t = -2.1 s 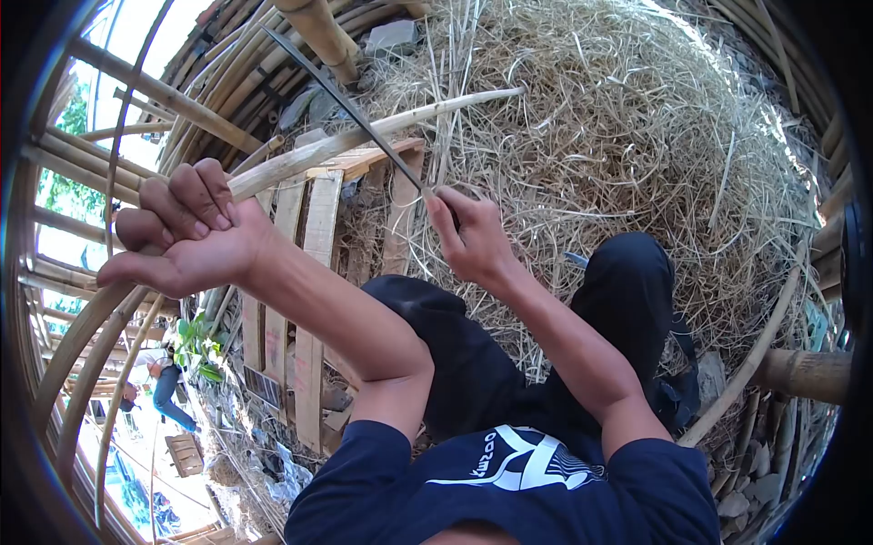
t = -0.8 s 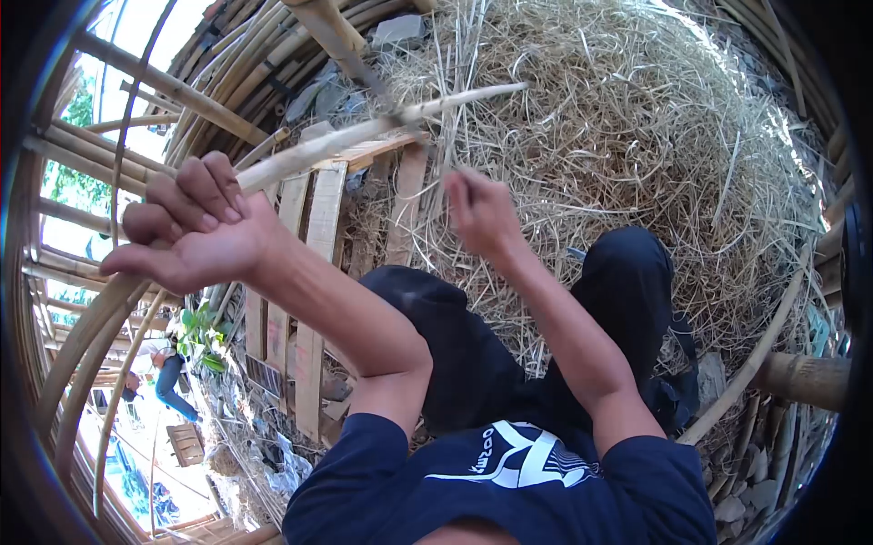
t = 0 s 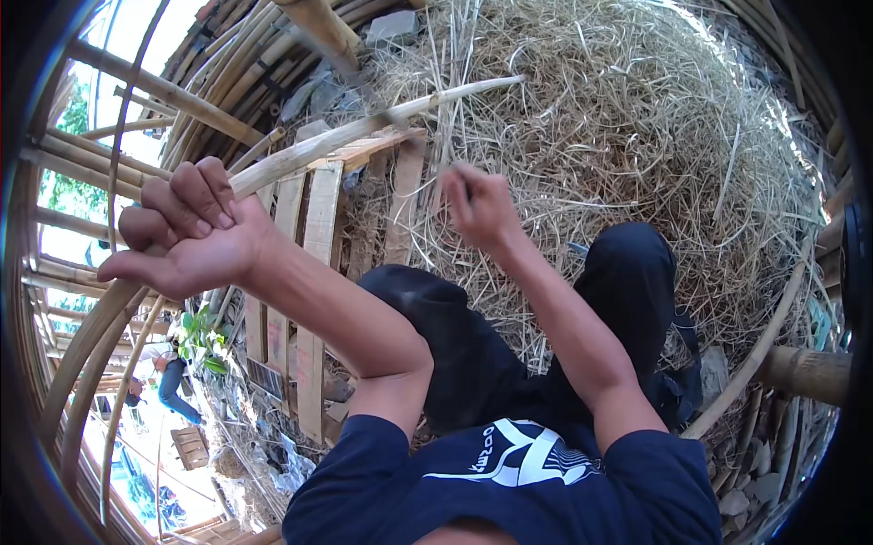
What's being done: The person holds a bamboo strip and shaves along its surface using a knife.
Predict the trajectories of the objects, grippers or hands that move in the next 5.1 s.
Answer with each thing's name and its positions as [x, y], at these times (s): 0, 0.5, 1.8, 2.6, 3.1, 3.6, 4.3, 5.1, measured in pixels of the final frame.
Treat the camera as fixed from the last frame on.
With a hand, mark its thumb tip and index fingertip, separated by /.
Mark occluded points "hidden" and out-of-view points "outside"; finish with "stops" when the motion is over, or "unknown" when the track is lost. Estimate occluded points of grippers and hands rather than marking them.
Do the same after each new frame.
long pale bamboo strip: [273, 168] [273, 171] [269, 176] [274, 168] [257, 194] [254, 245] [255, 256] [291, 303]
long knife with black handle: [406, 134] [453, 115] [419, 116] [447, 122] [462, 125] [465, 123] [419, 142] [528, 169]
left hand: [100, 287]/[177, 243] [105, 285]/[178, 243] [108, 270]/[178, 242] [102, 261]/[178, 235] [90, 295]/[156, 272] [86, 388]/[137, 372] [87, 403]/[128, 401] [110, 462]/[144, 468]
right hand: [452, 174]/[458, 189] [467, 158]/[472, 184] [461, 159]/[475, 175] [463, 161]/[470, 187] [479, 167]/[481, 193] [482, 166]/[482, 193] [471, 181]/[476, 197] [532, 190]/[535, 212]

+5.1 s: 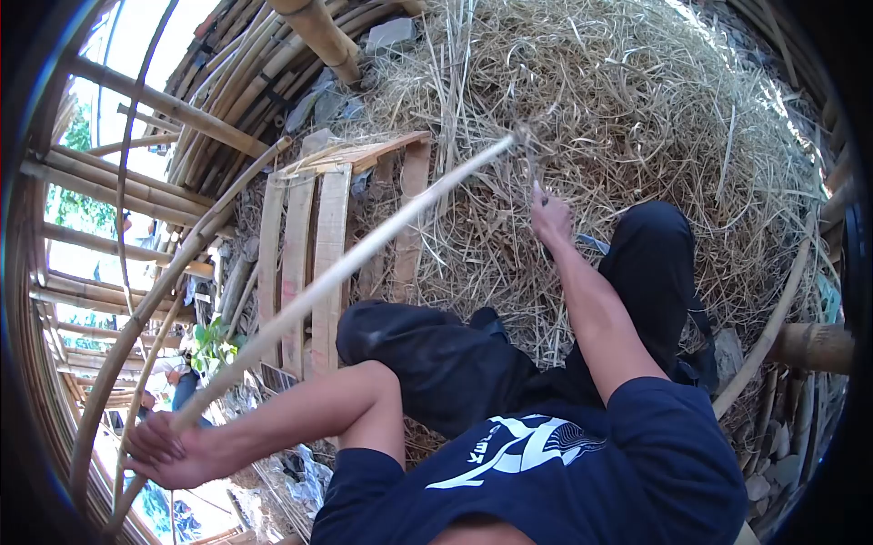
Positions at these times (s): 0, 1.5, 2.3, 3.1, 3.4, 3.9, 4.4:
long pale bamboo strip: [307, 298] [181, 167] [310, 148] [282, 164] [288, 166] [306, 155] [307, 156]
long knife with black handle: [532, 163] [563, 42] [424, 113] [389, 130] [406, 121] [413, 114] [401, 121]
left hand: [121, 460]/[156, 467] [25, 308]/[77, 261] [120, 277]/[224, 234] [128, 271]/[214, 235] [129, 269]/[222, 235] [130, 269]/[227, 232] [132, 277]/[222, 233]
right hand: [537, 183]/[542, 205] [573, 95]/[549, 138] [465, 174]/[473, 197] [433, 195]/[444, 217] [443, 186]/[451, 207] [447, 179]/[457, 207] [443, 176]/[446, 201]

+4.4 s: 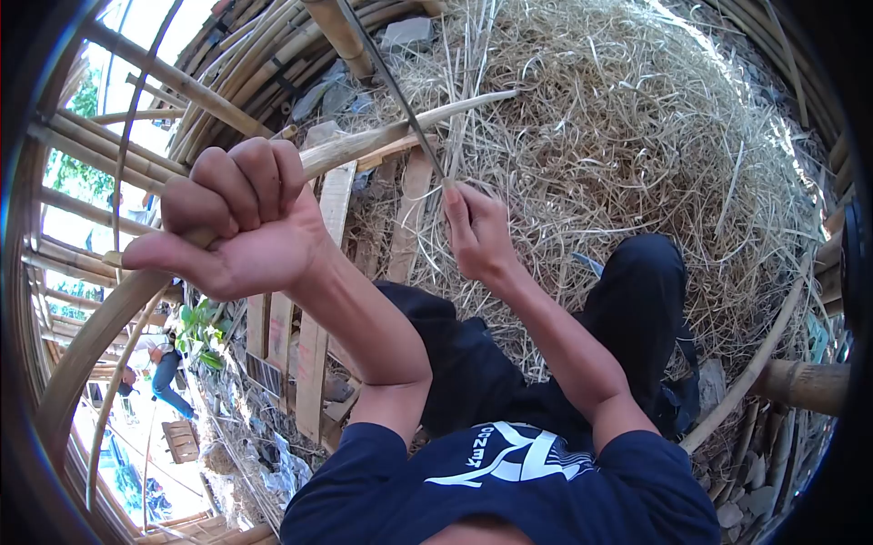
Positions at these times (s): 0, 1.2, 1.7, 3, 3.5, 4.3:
long pale bamboo strip: [321, 158] [331, 147] [342, 146] [320, 155] [314, 151] [287, 166]
long knife with black handle: [415, 125] [380, 123] [457, 133] [418, 121] [421, 124] [473, 130]
left hand: [127, 270]/[224, 231] [139, 224]/[240, 212] [158, 179]/[251, 210] [154, 179]/[226, 216] [160, 174]/[230, 209] [164, 185]/[217, 211]
right hand: [451, 187]/[451, 211] [442, 185]/[453, 205] [466, 172]/[472, 188] [461, 163]/[468, 182] [466, 161]/[471, 180] [483, 160]/[486, 188]

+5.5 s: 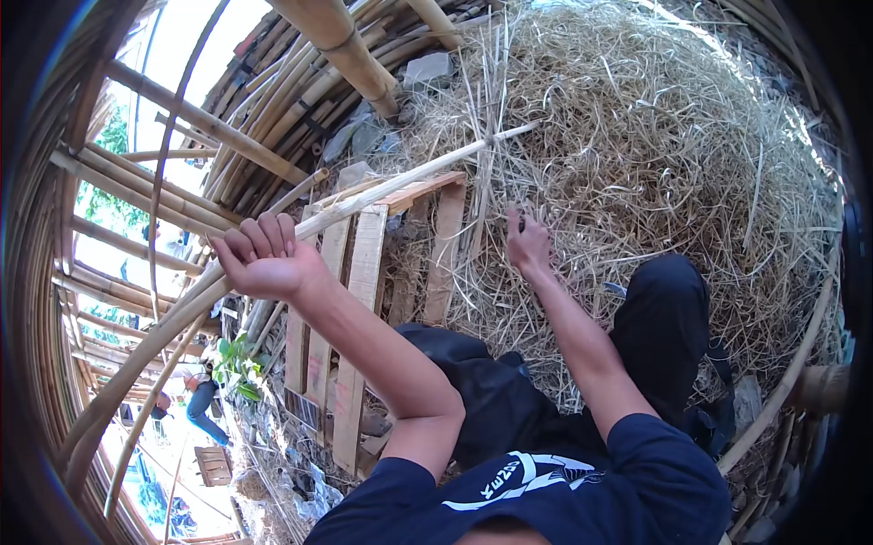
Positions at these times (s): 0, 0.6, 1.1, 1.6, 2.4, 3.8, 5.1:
long pale bamboo strip: [311, 226] [308, 228] [310, 227] [309, 230] [308, 232] [288, 376] [278, 300]
long knife with black handle: [502, 174] [493, 168] [508, 162] [499, 175] [516, 165] [441, 235] [400, 229]
left hand: [209, 238]/[249, 262] [209, 239]/[251, 266] [212, 238]/[254, 267] [213, 240]/[255, 267] [214, 242]/[252, 268] [147, 457]/[186, 476] [146, 375]/[164, 322]
right hand: [512, 207]/[515, 233] [511, 200]/[519, 223] [521, 193]/[532, 215] [508, 202]/[520, 221] [530, 197]/[543, 217] [471, 276]/[495, 287] [453, 274]/[468, 284]

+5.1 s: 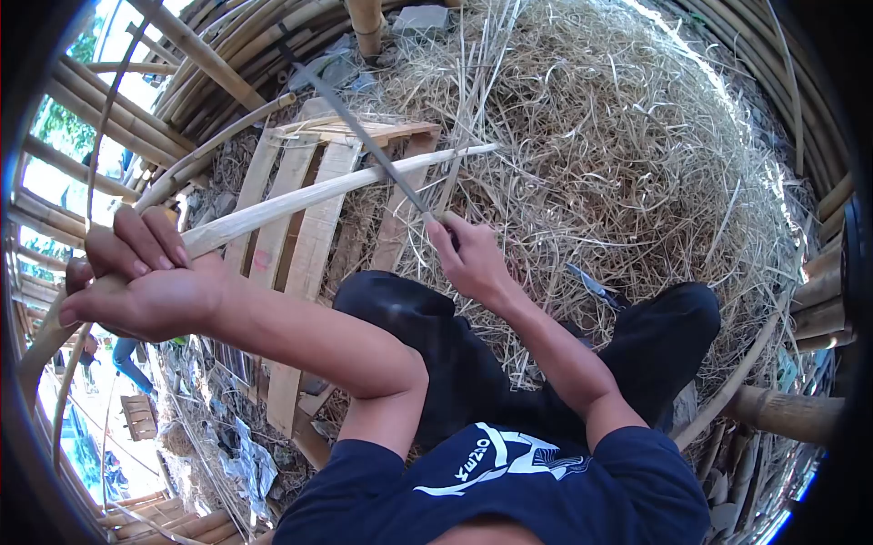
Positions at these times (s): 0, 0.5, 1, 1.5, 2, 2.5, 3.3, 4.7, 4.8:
long pale bamboo strip: [245, 221] [251, 205] [282, 166] [314, 123] [303, 95] [263, 143] [213, 308] [461, 220] [468, 208]
long knife with black handle: [385, 163] [456, 167] [482, 157] [438, 132] [494, 155] [463, 123] [628, 79] [647, 136] [649, 136]
left hand: [59, 331]/[85, 245] [58, 292]/[113, 246] [90, 259]/[183, 163] [105, 182]/[206, 136] [140, 97]/[214, 97] [128, 227]/[203, 161] [77, 394]/[134, 381] [449, 211]/[562, 206] [477, 204]/[527, 150]
right hand: [438, 224]/[448, 238] [462, 199]/[458, 224] [492, 183]/[494, 210] [474, 176]/[476, 196] [499, 178]/[495, 206] [465, 168]/[466, 194] [605, 118]/[607, 157] [620, 120]/[607, 128] [615, 117]/[609, 125]

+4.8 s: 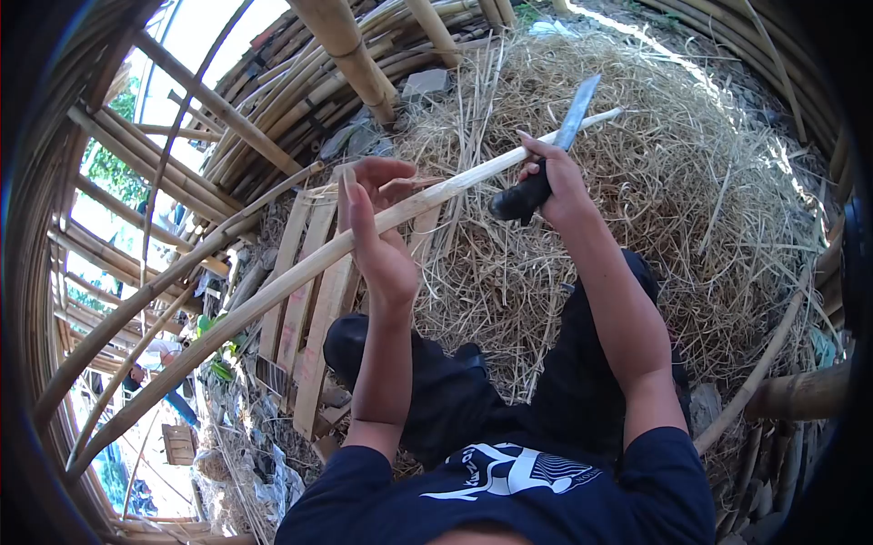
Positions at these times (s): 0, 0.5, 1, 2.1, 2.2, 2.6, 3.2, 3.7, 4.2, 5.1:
long pale bamboo strip: [389, 218] [395, 261] [395, 235] [431, 215] [429, 214] [366, 199] [273, 117] [344, 145] [342, 163] [360, 163]
long knife with black handle: [562, 140] [555, 136] [556, 113] [539, 137] [535, 136] [524, 151] [560, 155] [545, 125] [420, 132] [468, 130]
left hand: [337, 198]/[383, 173] [209, 508]/[176, 429] [222, 425]/[263, 432] [332, 373]/[310, 278] [270, 434]/[248, 353] [133, 490]/[132, 451] unknown
right hand: [525, 135]/[526, 143] [519, 128]/[524, 136] [530, 105]/[527, 111] [496, 134]/[493, 141] [491, 136]/[488, 144] [490, 151]/[486, 161] [526, 146]/[528, 158] [516, 163]/[534, 173] [458, 170]/[478, 197] [474, 148]/[482, 177]

